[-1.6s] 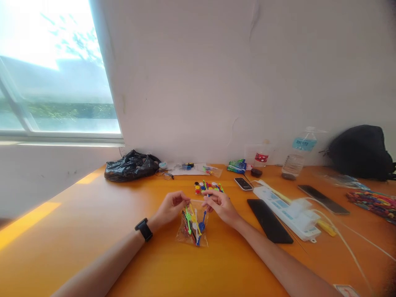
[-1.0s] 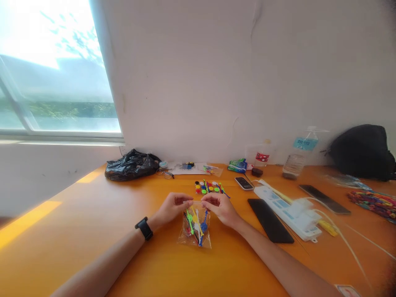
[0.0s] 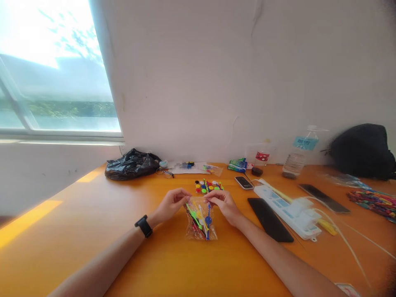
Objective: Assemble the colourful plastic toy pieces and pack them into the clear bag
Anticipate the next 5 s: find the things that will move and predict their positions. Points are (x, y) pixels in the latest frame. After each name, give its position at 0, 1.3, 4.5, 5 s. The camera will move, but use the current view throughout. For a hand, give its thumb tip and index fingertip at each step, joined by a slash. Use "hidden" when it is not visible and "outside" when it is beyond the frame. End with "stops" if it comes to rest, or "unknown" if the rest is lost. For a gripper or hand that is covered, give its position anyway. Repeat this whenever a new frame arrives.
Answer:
left hand: (191, 198)/(191, 200) (194, 202)/(191, 210) (192, 199)/(189, 205) (191, 207)/(200, 191)

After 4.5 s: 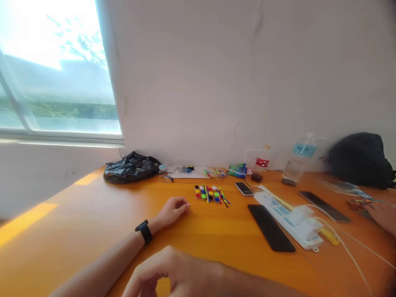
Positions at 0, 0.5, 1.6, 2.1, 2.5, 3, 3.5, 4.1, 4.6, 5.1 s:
red plastic disc: (197, 196) hidden hidden hidden (193, 204) (195, 210) stops
red plastic stick: hidden hidden hidden hidden hidden (208, 193) (196, 205) (193, 206) (195, 208) (197, 209)
left hand: (191, 205)/(188, 211) (190, 213)/(200, 197) (194, 210)/(199, 209) (193, 206)/(197, 209) (192, 207)/(197, 207) (191, 199)/(192, 194) (196, 206)/(197, 205) (196, 208)/(197, 209) (196, 209)/(197, 209) (197, 213)/(197, 211)

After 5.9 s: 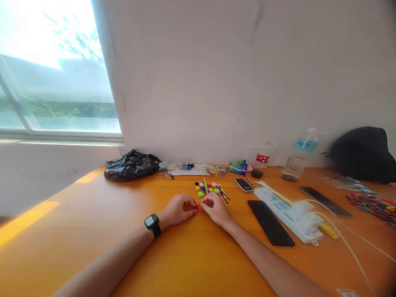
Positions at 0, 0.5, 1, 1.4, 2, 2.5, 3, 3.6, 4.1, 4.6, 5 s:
red plastic disc: (196, 207) (195, 207) (195, 205) (196, 205) (188, 203) (179, 202) (170, 200) stops
red plastic stick: (197, 206) (198, 207) (197, 202) (197, 203) (192, 205) (167, 197) stops
lime green plastic stick: (205, 186) (205, 186) (205, 186) (205, 186) (205, 186) (205, 186) (205, 186) hidden hidden (205, 181) (196, 197)
left hand: (197, 210)/(196, 209) (192, 195)/(191, 191) (197, 204)/(197, 199) (199, 208)/(198, 207) (187, 205)/(192, 205) (191, 202)/(199, 198) (199, 212)/(207, 201) (200, 211)/(203, 208) (197, 210)/(202, 208) (194, 203)/(201, 189) (195, 201)/(201, 194)
right hand: (202, 202)/(201, 205) (206, 193)/(204, 198) (206, 191)/(206, 200) (206, 192)/(206, 200) (209, 197)/(206, 192) (204, 199)/(202, 190) (202, 201)/(202, 193) (202, 201)/(202, 195) (209, 195)/(204, 186) (215, 185)/(212, 182) (205, 196)/(205, 196)

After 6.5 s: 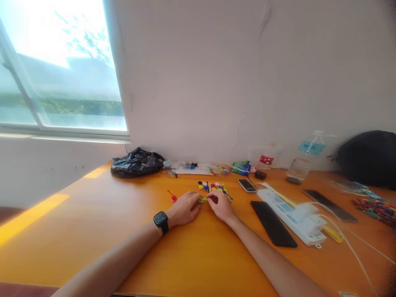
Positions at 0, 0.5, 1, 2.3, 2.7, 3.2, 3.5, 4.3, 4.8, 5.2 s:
green plastic disc: (201, 201) (169, 197) stops
lime green plastic stick: (203, 200) (200, 200) (200, 200) (180, 200) (169, 196) stops
yellow plastic disc: (200, 186) (200, 186) (200, 186) (200, 186) (200, 186) (200, 186) (200, 186) (199, 188) (198, 203) (198, 203)
white plastic arrow stick: (210, 189) (210, 189) (210, 189) (210, 189) (210, 189) (210, 189) (210, 189) (210, 189) (196, 222) (204, 220)
left hand: (199, 206)/(203, 203) (196, 195)/(199, 188) (184, 190)/(185, 188) (175, 193)/(181, 188) (197, 203)/(205, 197) (202, 211)/(208, 204) (204, 214)/(206, 212) (200, 206)/(201, 209) (197, 203)/(202, 202) (196, 203)/(198, 203)
right hand: (209, 198)/(206, 199) (210, 191)/(208, 197) (209, 196)/(203, 191) (206, 204)/(210, 205) (205, 205)/(210, 206) (203, 205)/(204, 209) (209, 196)/(205, 192) (203, 190)/(199, 187) (204, 224)/(204, 219) (209, 225)/(206, 221)

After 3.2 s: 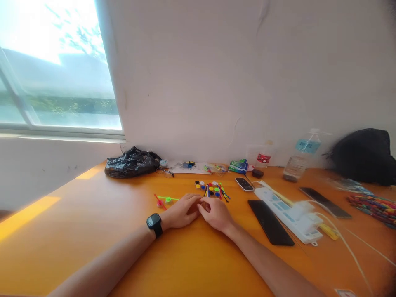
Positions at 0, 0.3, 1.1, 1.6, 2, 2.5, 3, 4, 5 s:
yellow plastic disc: (198, 186) (198, 186) (196, 188) (194, 205) stops
yellow plastic arrow stick: hidden hidden (182, 223) (182, 223) (182, 223) (182, 223) (182, 223) (182, 223) (197, 218)
white plastic arrow stick: (207, 189) (207, 189) (207, 189) (192, 224) (199, 224) stops
left hand: (199, 211)/(205, 204) (201, 214)/(203, 212) (197, 206)/(198, 209) (194, 203)/(199, 201) (193, 202)/(195, 203) (192, 201)/(193, 200) (194, 203)/(196, 201) (190, 202)/(193, 201) (193, 196)/(191, 207)
right hand: (200, 205)/(201, 209) (206, 196)/(202, 192) (200, 189)/(196, 187) (201, 224)/(201, 219) (206, 225)/(203, 222) (203, 196)/(202, 197) (203, 180)/(202, 182) (197, 203)/(197, 204) (202, 222)/(199, 223)

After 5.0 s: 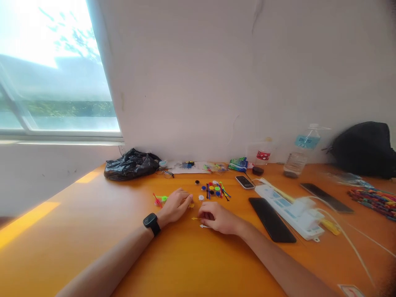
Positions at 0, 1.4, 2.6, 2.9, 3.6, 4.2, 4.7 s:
yellow plastic disc: (192, 205) (192, 205) (198, 208) (199, 208) (199, 208) (199, 207) (201, 202)
yellow plastic arrow stick: (198, 219) (196, 202) (198, 207) (199, 207) (199, 207) (198, 207) (201, 201)
left hand: (193, 196)/(192, 207) (197, 202)/(198, 206) (198, 209)/(196, 212) (200, 207)/(199, 211) (196, 209)/(197, 214) (188, 193)/(197, 186) (198, 208)/(200, 209)
right hand: (203, 222)/(200, 223) (199, 201)/(198, 203) (203, 210)/(200, 209) (205, 206)/(201, 209) (207, 206)/(203, 210) (204, 195)/(204, 203) (205, 201)/(201, 200)

